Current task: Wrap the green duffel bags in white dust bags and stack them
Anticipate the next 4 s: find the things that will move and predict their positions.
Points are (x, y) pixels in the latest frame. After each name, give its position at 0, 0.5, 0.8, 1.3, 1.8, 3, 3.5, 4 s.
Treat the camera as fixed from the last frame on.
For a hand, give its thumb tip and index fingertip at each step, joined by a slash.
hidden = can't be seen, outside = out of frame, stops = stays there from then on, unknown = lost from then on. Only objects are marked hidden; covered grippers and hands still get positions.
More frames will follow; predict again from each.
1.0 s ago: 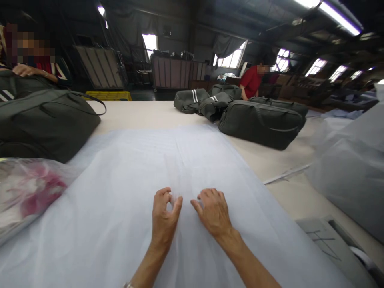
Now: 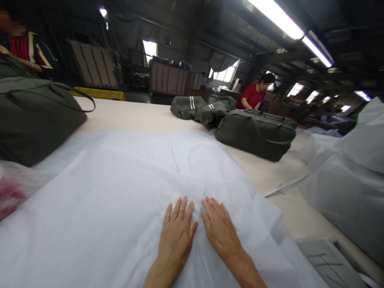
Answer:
left hand: (190, 220)/(193, 203) (192, 224)/(191, 203) (189, 225)/(187, 202) (190, 223)/(185, 201) (195, 225)/(185, 201) (200, 227)/(196, 206) (197, 225)/(195, 205) (193, 223)/(193, 205)
right hand: (204, 214)/(201, 202) (198, 189)/(203, 176) (195, 188)/(199, 174) (192, 210)/(204, 190) (194, 220)/(206, 200) (197, 219)/(203, 201) (237, 250)/(232, 225) outside

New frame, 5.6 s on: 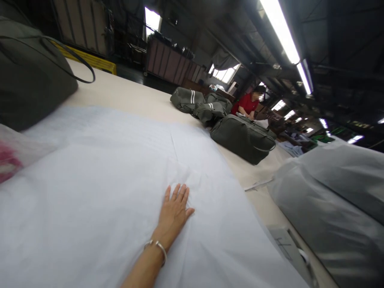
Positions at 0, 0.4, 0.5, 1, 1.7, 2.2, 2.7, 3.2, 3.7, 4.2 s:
white dust bag: (156, 208) (154, 207) (154, 208) (155, 208) (155, 210) (157, 210) (155, 210) (156, 210) (160, 212) outside
piece of clear tape: hidden (264, 204) (213, 193) (190, 181) (194, 186) (190, 184) (193, 181) (193, 181) (193, 181) hidden
left hand: (190, 206)/(189, 189) (190, 206)/(188, 189) (190, 206)/(188, 189) (192, 207)/(189, 189) (192, 208)/(190, 190) (193, 209)/(192, 191) (192, 207)/(191, 191) (191, 207)/(189, 190) (197, 196)/(192, 182) (183, 142)/(184, 139)

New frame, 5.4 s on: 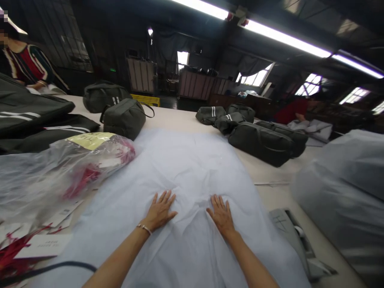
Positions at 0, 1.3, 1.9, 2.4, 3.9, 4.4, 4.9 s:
white dust bag: (183, 208) (187, 230) (169, 264) (175, 239) (174, 263) (182, 250) (180, 246)
left hand: (172, 215)/(174, 198) outside/(185, 260) (148, 287)/(151, 259) outside outside outside outside
right hand: (208, 210)/(211, 199) (235, 269)/(230, 246) outside (225, 286)/(222, 285) outside/(214, 262) outside/(210, 264) outside/(208, 264)

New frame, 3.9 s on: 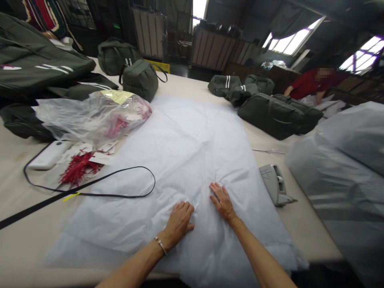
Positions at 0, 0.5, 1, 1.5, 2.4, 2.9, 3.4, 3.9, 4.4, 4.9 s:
white dust bag: (183, 180) (188, 175) (187, 171) (192, 166) (191, 150) (192, 151) (190, 153) (184, 187) (184, 190) (194, 190)
left hand: (192, 221)/(193, 214) (175, 198)/(173, 201) (191, 229)/(193, 222) (199, 173)/(204, 160) (214, 156)/(211, 145) unknown
right hand: (211, 196)/(210, 186) (206, 199)/(206, 185) (205, 199)/(205, 185) (212, 186)/(211, 181) (206, 130)/(207, 126) (205, 130)/(207, 125) (203, 159)/(202, 149) (239, 229)/(237, 214) (216, 259)/(211, 239) (212, 265)/(208, 255)

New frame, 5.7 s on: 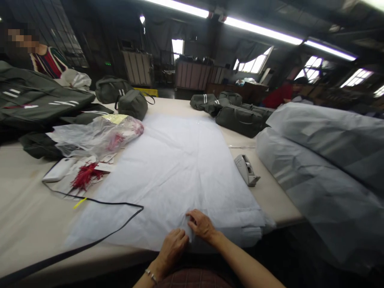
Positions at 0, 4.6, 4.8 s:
left hand: (184, 241)/(186, 244) (174, 228)/(178, 213) (178, 227)/(180, 216)
right hand: (191, 222)/(186, 217) (255, 169)/(256, 173) (252, 167)/(253, 170)

